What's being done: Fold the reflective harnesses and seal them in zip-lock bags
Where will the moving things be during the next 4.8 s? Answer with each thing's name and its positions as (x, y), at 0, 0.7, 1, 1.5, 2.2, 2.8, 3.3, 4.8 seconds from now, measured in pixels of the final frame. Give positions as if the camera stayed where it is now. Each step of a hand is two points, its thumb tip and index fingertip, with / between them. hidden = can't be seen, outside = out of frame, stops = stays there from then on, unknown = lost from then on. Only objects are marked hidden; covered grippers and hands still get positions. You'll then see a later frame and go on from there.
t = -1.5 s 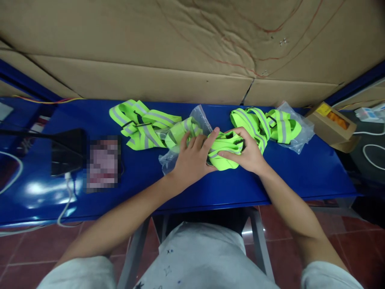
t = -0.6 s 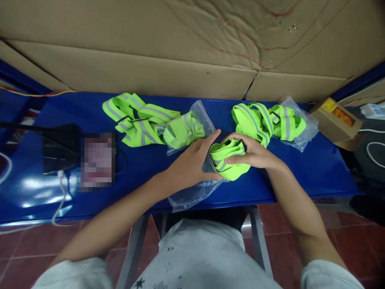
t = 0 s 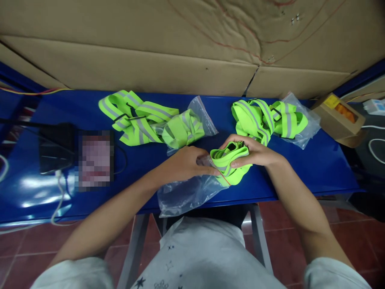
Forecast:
folded neon reflective harness: (231, 163) (232, 168) (226, 156) (223, 157) (221, 155) (220, 153) (219, 148) (226, 142)
clear zip-lock bag: (188, 190) (188, 192) (186, 181) (172, 164) (171, 163) (168, 157) (162, 151) (172, 150)
left hand: (222, 174)/(206, 169) (223, 179)/(219, 155) (223, 172)/(218, 137) (221, 180)/(224, 139) (221, 178)/(225, 138) (218, 178)/(225, 134) (212, 174)/(219, 129) (220, 167)/(229, 134)
right hand: (231, 169)/(222, 151) (229, 172)/(219, 155) (218, 153)/(219, 137) (218, 152)/(218, 138) (216, 156)/(217, 140) (212, 156)/(214, 144) (216, 145)/(222, 132) (222, 149)/(226, 129)

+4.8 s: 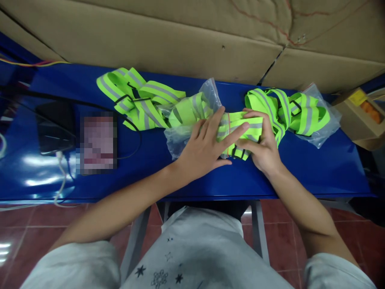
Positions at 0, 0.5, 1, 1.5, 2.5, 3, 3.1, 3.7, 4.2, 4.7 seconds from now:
folded neon reflective harness: (239, 135) (235, 142) (236, 147) (232, 145) (239, 157) (235, 145) (233, 147) (231, 140) (231, 140) (226, 149)
clear zip-lock bag: (179, 140) (206, 144) (210, 147) (211, 145) (215, 158) (209, 162) (211, 163) (210, 149) (205, 163) (195, 166)
left hand: (228, 161)/(245, 126) (225, 154)/(220, 133) (227, 158)/(223, 140) (232, 155)/(221, 146) (236, 168)/(226, 162) (230, 152)/(227, 148) (229, 154)/(226, 148) (228, 154)/(222, 149) (233, 148)/(226, 144) (230, 149)/(227, 150)
right hand: (234, 142)/(242, 120) (226, 166)/(240, 128) (229, 155)/(234, 138) (242, 144)/(237, 130) (245, 135)/(234, 141) (252, 129)/(233, 132) (255, 135)/(232, 132) (234, 142)/(230, 122) (234, 136)/(230, 125) (228, 137)/(234, 142)

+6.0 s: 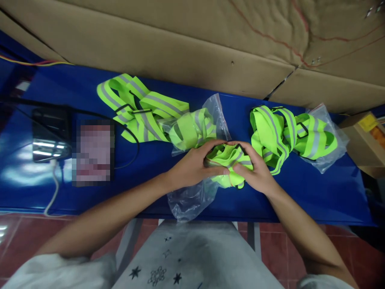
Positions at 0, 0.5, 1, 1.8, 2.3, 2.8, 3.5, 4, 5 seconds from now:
folded neon reflective harness: (229, 165) (236, 158) (234, 164) (237, 163) (236, 161) (233, 161) (231, 166) (235, 176) (233, 170)
clear zip-lock bag: (192, 196) (195, 201) (189, 189) (197, 190) (189, 173) (189, 181) (177, 169) (175, 170) (190, 161)
left hand: (230, 173)/(226, 143) (218, 185)/(215, 166) (221, 170)/(220, 145) (225, 165)/(221, 142) (228, 189)/(230, 144) (231, 189)/(236, 145) (223, 183)/(239, 145) (228, 188)/(246, 156) (224, 175)/(222, 153)
right hand: (229, 165)/(229, 145) (239, 158)/(242, 140) (236, 159)/(235, 145) (236, 153)/(239, 143) (237, 149)/(239, 144) (233, 150)/(239, 145) (229, 159)/(238, 148) (235, 172)/(232, 171) (226, 186)/(227, 156)

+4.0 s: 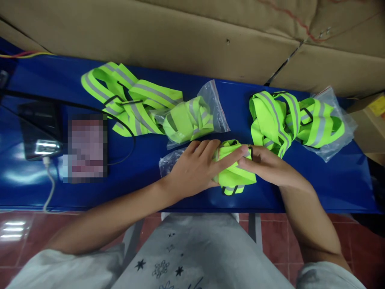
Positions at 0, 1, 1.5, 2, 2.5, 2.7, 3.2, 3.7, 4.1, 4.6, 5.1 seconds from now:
folded neon reflective harness: (233, 167) (232, 161) (229, 168) (229, 167) (233, 182) (230, 185) (222, 162) (221, 168) (219, 159) (214, 148) (210, 150)
clear zip-lock bag: (170, 163) (185, 153) (171, 152) (169, 157) (194, 191) (191, 193) (193, 181) (191, 184) (195, 179) (198, 177) (207, 181)
left hand: (227, 180)/(245, 146) (222, 167)/(220, 143) (229, 184)/(223, 161) (229, 178)/(224, 155) (233, 185)/(219, 178) (233, 180)/(216, 179) (227, 156)/(216, 159) (229, 171)/(230, 140) (227, 159)/(224, 137) (225, 149)/(212, 128) (219, 143)/(191, 138)
right hand: (233, 163)/(230, 162) (225, 178)/(225, 146) (222, 187)/(226, 153) (229, 173)/(231, 158) (237, 177)/(230, 163) (229, 173)/(225, 167) (234, 160)/(229, 140) (228, 162)/(222, 142) (236, 176)/(228, 139) (234, 158)/(249, 141) (230, 169)/(234, 155)

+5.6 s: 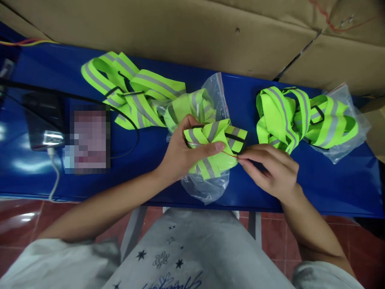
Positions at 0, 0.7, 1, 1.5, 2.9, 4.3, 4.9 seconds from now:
folded neon reflective harness: (215, 148) (220, 166) (220, 163) (218, 164) (229, 154) (238, 160) (239, 163)
clear zip-lock bag: (208, 177) (221, 197) (217, 195) (226, 195) (244, 194) (262, 193) (247, 187)
left hand: (226, 146)/(198, 136) (228, 154)/(226, 139) (227, 153)/(237, 141) (225, 152)/(232, 146) (223, 162)/(229, 144) (230, 169)/(242, 141) (227, 165)/(249, 154)
right hand: (241, 163)/(238, 159) (243, 166)/(241, 165) (241, 168)/(239, 166) (239, 159)/(237, 159) (245, 157)/(247, 144) (248, 149)/(248, 147) (246, 154)/(245, 155)

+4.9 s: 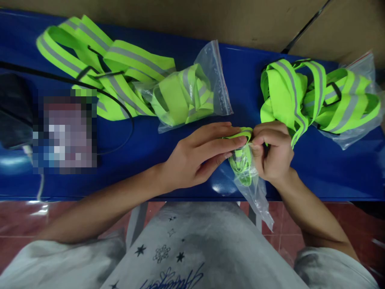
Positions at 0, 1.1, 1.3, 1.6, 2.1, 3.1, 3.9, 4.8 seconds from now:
folded neon reflective harness: (242, 155) (233, 157) (234, 160) (243, 147) (233, 153) (232, 171) (225, 171) (229, 166)
clear zip-lock bag: (251, 183) (240, 181) (240, 183) (232, 178) (214, 181) (204, 189) (199, 193) (205, 189)
left hand: (228, 158)/(255, 146) (222, 143)/(224, 141) (225, 146)/(227, 146) (243, 175)/(241, 130) (237, 171)/(244, 137) (224, 171)/(240, 173) (218, 177)/(219, 180) (221, 164)/(226, 154)
right hand: (250, 145)/(249, 146) (226, 146)/(230, 137) (229, 145)/(230, 142) (251, 146)/(254, 138) (239, 166)/(238, 157) (248, 166)/(239, 167) (229, 172)/(244, 169) (241, 150)/(234, 154)

